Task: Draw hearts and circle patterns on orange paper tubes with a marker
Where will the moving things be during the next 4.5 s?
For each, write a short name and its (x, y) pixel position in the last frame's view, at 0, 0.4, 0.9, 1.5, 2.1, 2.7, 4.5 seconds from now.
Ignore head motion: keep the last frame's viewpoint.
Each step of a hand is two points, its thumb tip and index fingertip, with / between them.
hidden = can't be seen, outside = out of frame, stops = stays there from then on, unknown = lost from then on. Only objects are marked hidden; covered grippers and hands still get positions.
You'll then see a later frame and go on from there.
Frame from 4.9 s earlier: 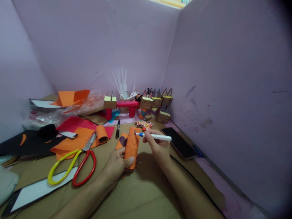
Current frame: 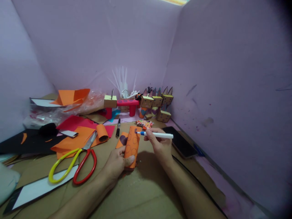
right hand: (147, 131)/(146, 133) (151, 129)/(151, 128) (149, 130)/(148, 130) (148, 131)/(147, 131) stops

